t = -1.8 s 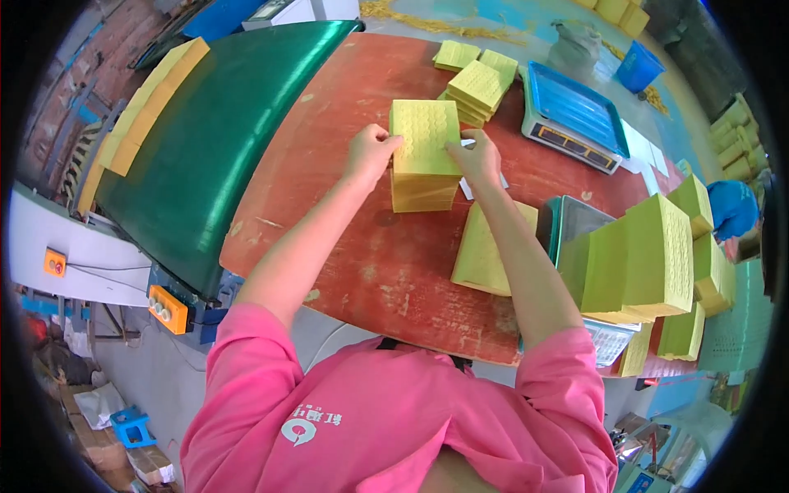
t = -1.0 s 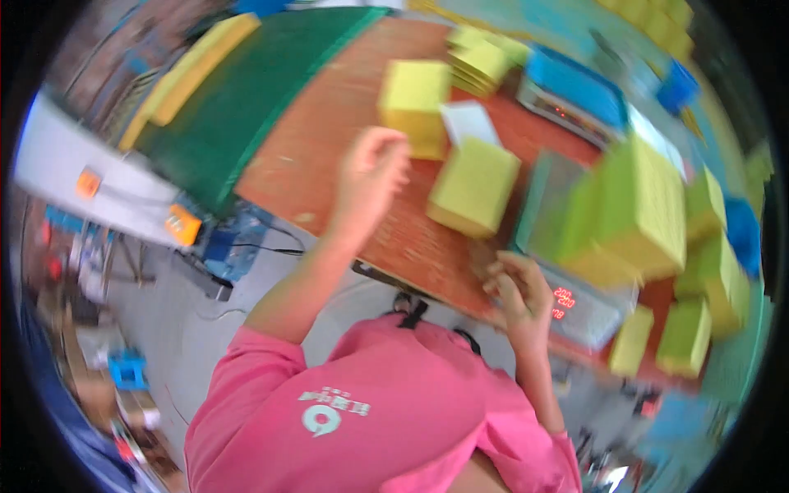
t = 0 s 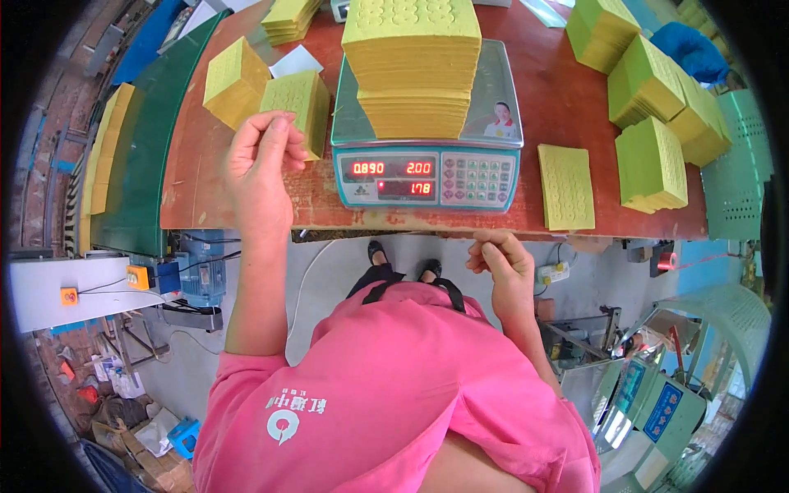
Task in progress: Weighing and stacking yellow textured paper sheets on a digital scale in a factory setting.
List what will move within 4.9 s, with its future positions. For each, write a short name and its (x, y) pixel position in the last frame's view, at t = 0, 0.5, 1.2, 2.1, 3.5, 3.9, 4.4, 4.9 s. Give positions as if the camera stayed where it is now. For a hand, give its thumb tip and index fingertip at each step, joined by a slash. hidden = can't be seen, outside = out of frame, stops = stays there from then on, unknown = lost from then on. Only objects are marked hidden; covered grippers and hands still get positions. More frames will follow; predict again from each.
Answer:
few loose yellow sheets: hidden hidden hidden (561, 253) (422, 6) hidden hidden hidden
left hand: (280, 120)/(290, 115) (300, 87)/(314, 77) (557, 233)/(561, 223) (526, 245)/(530, 230) (364, 10)/(356, 31) (247, 110)/(255, 131) (276, 109)/(287, 125) outside/(370, 12)
right hand: (486, 245)/(477, 235) (478, 241)/(468, 233) (552, 285)/(549, 274) (568, 278)/(572, 259) (476, 16)/outside (572, 210)/(570, 197) (551, 237)/(546, 226) (479, 60)/(471, 57)

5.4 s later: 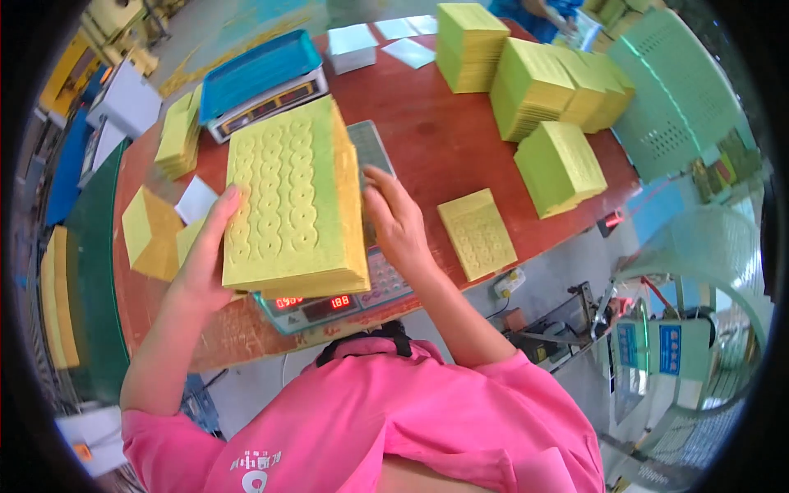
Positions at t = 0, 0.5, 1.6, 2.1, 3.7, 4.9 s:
tall yellow paper stack: (296, 203) (362, 182) (493, 93) (480, 91) stops
thin pile of yellow sheets: (477, 233) (477, 233) (477, 233) (487, 263) (147, 214) hidden
left hand: (230, 190)/(269, 187) (291, 162)/(328, 164) (481, 77)/(466, 97) (476, 254)/(462, 249) (137, 218)/(141, 218) (170, 263)/(171, 246)
right hand: (376, 193)/(373, 178) (432, 239)/(407, 241) (493, 170)/(493, 155) (510, 280)/(521, 264) (160, 199)/(167, 192) (211, 300)/(203, 296)

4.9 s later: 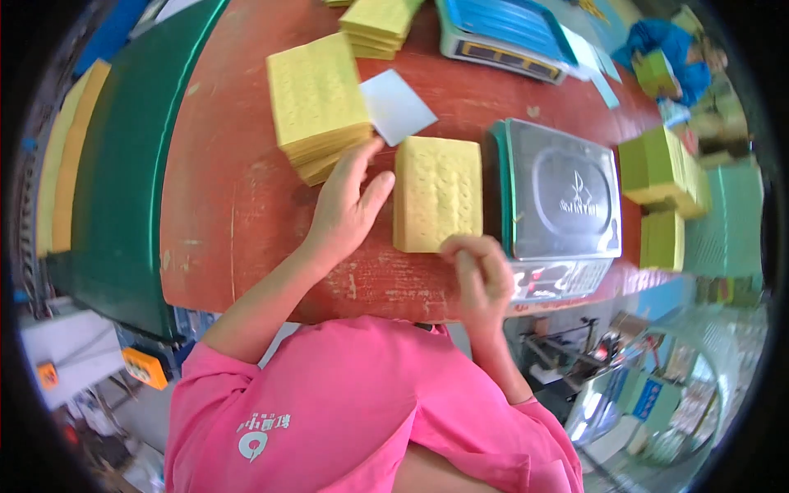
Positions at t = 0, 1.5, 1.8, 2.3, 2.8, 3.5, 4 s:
yellow paper stack: (319, 108) (319, 268) (311, 293) (321, 323) (651, 293) (642, 223) (639, 261)
left hand: (381, 173)/(375, 147) (328, 214)/(324, 186) (282, 263)/(275, 225) (253, 296)/(274, 279) (649, 286)/(636, 266) (642, 246)/(635, 217) (354, 365)/(350, 351)
right hand: (459, 253)/(452, 245) (375, 332)/(366, 327) (369, 324)/(354, 319) (360, 343)/(350, 322) (633, 305)/(626, 286) (620, 267)/(618, 258) (465, 331)/(457, 329)

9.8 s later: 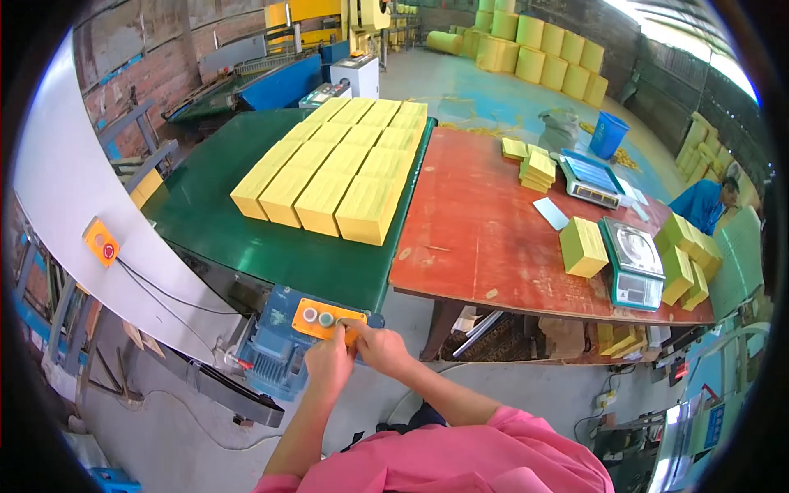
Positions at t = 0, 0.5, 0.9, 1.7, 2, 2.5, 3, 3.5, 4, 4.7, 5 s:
yellow paper block: (366, 212) (366, 212) (366, 212) (366, 212) (366, 212) (366, 212) (529, 204) (550, 228) (538, 265) (657, 239) (654, 223)
left hand: (355, 348)/(342, 328) (354, 345)/(341, 327) (354, 347)/(341, 329) (352, 348)/(339, 328) (348, 349)/(335, 329) (356, 337)/(345, 314) (475, 216)/(474, 202) (497, 258)/(494, 240) (506, 288)/(505, 261) (614, 241)/(615, 237) (632, 242)/(630, 243)
right hand: (359, 340)/(347, 322) (359, 340)/(348, 321) (359, 339)/(348, 320) (356, 340)/(346, 322) (353, 342)/(343, 323) (377, 331)/(363, 305) (486, 223)/(485, 207) (507, 264)/(506, 245) (518, 318)/(507, 317) (669, 277)/(662, 263) (658, 241)/(662, 225)

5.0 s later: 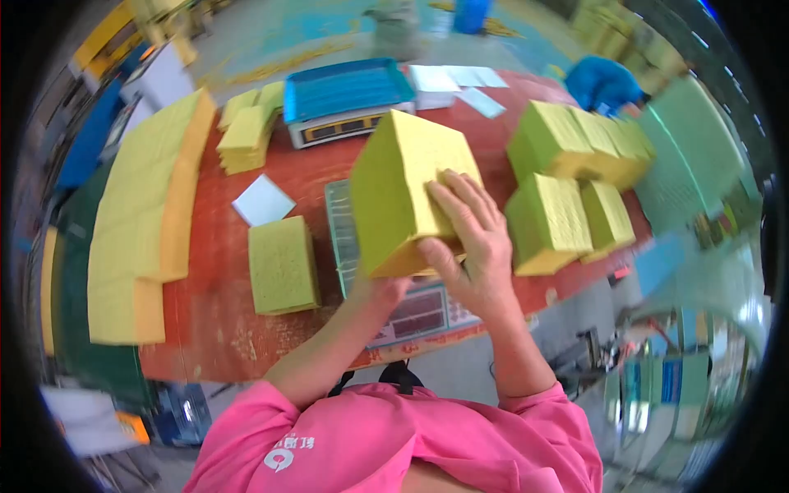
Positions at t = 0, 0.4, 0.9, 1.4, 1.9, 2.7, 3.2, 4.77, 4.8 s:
yellow paper block: (413, 191) (402, 202) (405, 213) stops
yellow paper block: (160, 243) (160, 243) (160, 243) (169, 236) (170, 243) (210, 338) (219, 368) (403, 160) (403, 161)
left hand: (393, 223)/(401, 214) (388, 275)/(409, 268) (159, 260)/(149, 253) (182, 249)/(159, 229) (182, 245)/(161, 221) (189, 382)/(197, 371) (202, 392)/(218, 379) (376, 131)/(381, 136) (376, 130)/(379, 136)
right hand: (424, 241)/(440, 190) (409, 237)/(411, 192) (207, 300)/(188, 274) (159, 265)/(156, 246) (154, 212)/(149, 201) (225, 345)/(237, 320) (226, 377)/(233, 354) (457, 152)/(434, 169) (456, 154)/(433, 170)

